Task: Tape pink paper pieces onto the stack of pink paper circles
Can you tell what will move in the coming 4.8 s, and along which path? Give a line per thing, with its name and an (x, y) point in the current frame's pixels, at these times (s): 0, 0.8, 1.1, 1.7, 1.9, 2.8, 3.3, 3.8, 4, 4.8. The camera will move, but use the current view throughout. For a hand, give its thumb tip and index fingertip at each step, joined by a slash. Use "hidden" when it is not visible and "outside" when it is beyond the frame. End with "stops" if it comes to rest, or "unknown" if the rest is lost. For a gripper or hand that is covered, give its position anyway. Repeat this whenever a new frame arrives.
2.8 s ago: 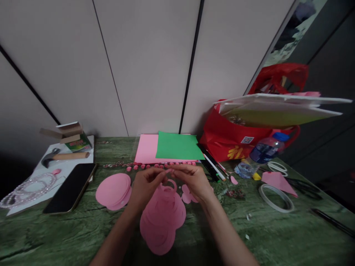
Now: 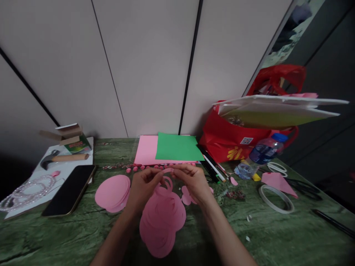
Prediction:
left hand: (165, 172)/(166, 177) (166, 173)/(166, 179) (166, 173)/(167, 179) (170, 175)/(170, 179) (167, 173)/(168, 177) (171, 175)/(171, 182) (172, 176)/(172, 182) (168, 174)/(169, 180) stops

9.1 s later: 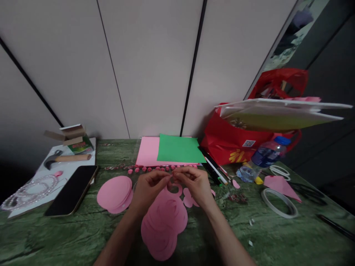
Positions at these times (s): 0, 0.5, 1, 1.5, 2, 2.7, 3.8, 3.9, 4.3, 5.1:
pink spiral paper strip: (174, 183) (173, 184) (172, 183) (173, 183) (173, 183) (171, 181) (172, 183) (172, 182) (171, 181) (166, 177)
left hand: (172, 178)/(172, 178) (172, 179)/(173, 179) (172, 177)/(172, 177) (171, 177)/(173, 177) (172, 178)/(173, 176) (172, 177)/(173, 175) (174, 180)/(174, 177) (174, 179)/(174, 176) (170, 177)/(171, 174) (166, 172)/(165, 171)
right hand: (175, 174)/(174, 172) (173, 178)/(176, 174) (174, 175)/(173, 171) (174, 174)/(171, 170) (174, 175)/(172, 171) (175, 172)/(172, 169) (172, 180)/(176, 176) (172, 178)/(175, 174) (172, 178)/(172, 175) (168, 179)/(169, 171)

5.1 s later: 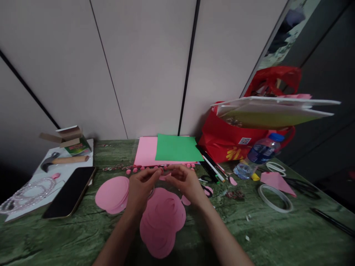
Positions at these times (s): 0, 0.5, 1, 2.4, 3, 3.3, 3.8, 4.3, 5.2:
left hand: (163, 171)/(162, 170) (166, 174)/(166, 172) stops
right hand: (166, 178)/(166, 169) (171, 171)/(174, 164) (169, 174)/(171, 166) (170, 173)/(172, 171) (168, 174)/(165, 173) (170, 173)/(166, 172) (170, 174)/(166, 172) (173, 175)/(165, 174) (172, 175)/(166, 176)

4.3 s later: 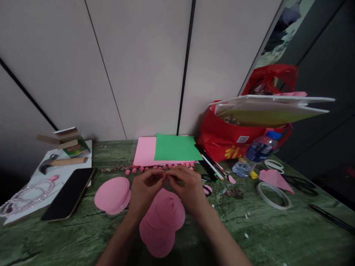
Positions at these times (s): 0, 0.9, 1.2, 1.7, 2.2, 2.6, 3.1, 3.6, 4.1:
right hand: (171, 175)/(163, 175) (170, 175)/(165, 176) (170, 176)/(165, 177) (168, 177)/(166, 178) (169, 178)/(166, 179) (169, 177)/(169, 180) (168, 178)/(167, 180) (167, 179)/(166, 181) (166, 179)/(165, 182)

